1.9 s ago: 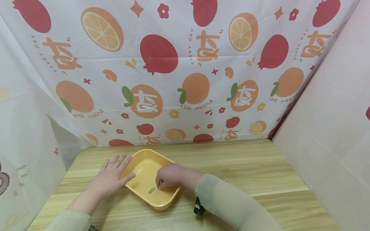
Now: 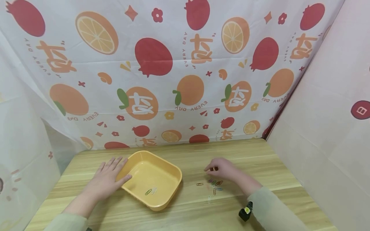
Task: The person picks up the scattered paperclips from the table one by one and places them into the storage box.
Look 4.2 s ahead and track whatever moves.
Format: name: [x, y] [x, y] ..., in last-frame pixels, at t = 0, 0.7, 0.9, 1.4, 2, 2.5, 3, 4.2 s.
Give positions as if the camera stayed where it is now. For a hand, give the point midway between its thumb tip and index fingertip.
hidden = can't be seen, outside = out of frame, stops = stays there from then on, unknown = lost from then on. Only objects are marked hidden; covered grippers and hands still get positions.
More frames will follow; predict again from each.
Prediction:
red paperclip: [220, 183] [220, 183] [220, 183] [220, 183] [219, 183] [220, 183] [221, 183] [217, 174]
right hand: [196, 174] [211, 181] [211, 183] [211, 183] [212, 183] [213, 184] [212, 185] [209, 177]

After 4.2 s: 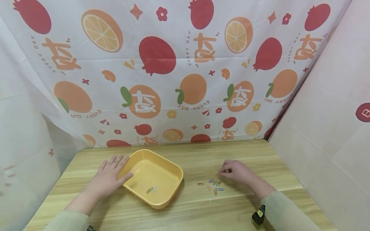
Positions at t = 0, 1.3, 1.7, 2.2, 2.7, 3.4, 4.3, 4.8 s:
red paperclip: [219, 174] [171, 166] [162, 169] [156, 181] stops
right hand: [210, 176] [163, 167] [154, 171] [147, 182] [147, 185] [147, 184] [154, 175] [179, 171]

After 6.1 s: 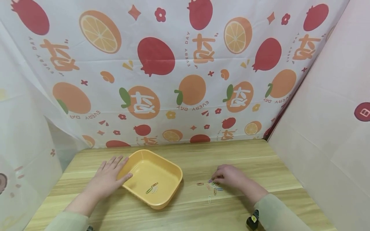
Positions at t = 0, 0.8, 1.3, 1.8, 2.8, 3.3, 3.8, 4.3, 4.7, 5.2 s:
pink paperclip: [211, 181] [211, 181] [210, 181] [210, 179] [203, 167] [191, 166] [167, 169] [153, 176] [149, 182] [148, 186]
right hand: [204, 182] [202, 183] [202, 182] [202, 180] [194, 169] [182, 167] [157, 171] [144, 178] [139, 184] [139, 189]

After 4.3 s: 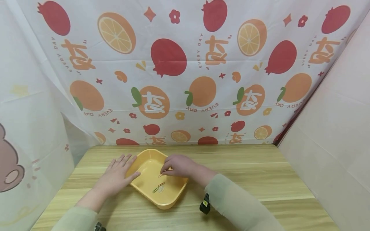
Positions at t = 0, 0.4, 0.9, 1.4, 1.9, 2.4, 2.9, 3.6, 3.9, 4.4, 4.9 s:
pink paperclip: [160, 175] [156, 181] [155, 185] stops
right hand: [151, 176] [147, 182] [146, 187] [146, 186] [146, 179] [158, 171] [188, 173] [204, 182] [202, 185] [199, 188] [199, 189]

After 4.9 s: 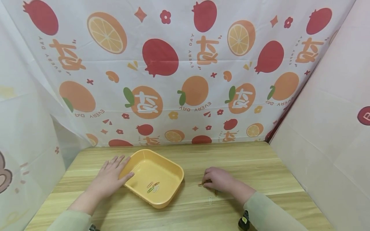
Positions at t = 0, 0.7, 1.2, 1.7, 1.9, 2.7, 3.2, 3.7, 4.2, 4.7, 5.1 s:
red paperclip: [201, 185] [201, 185] [201, 185] [202, 187] [202, 187] [201, 181] [198, 174] [191, 165] [170, 163] [153, 170] [151, 179]
right hand: [193, 187] [195, 185] [196, 186] [194, 187] [194, 187] [191, 182] [190, 175] [183, 166] [161, 164] [144, 171] [142, 180]

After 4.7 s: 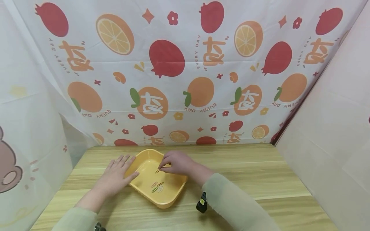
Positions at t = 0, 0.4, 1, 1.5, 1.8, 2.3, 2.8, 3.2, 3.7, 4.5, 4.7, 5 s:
red paperclip: [158, 171] [156, 180] [158, 183] stops
right hand: [149, 171] [147, 180] [149, 183] [148, 183] [147, 183] [155, 179] [179, 176] [200, 183] [208, 187] stops

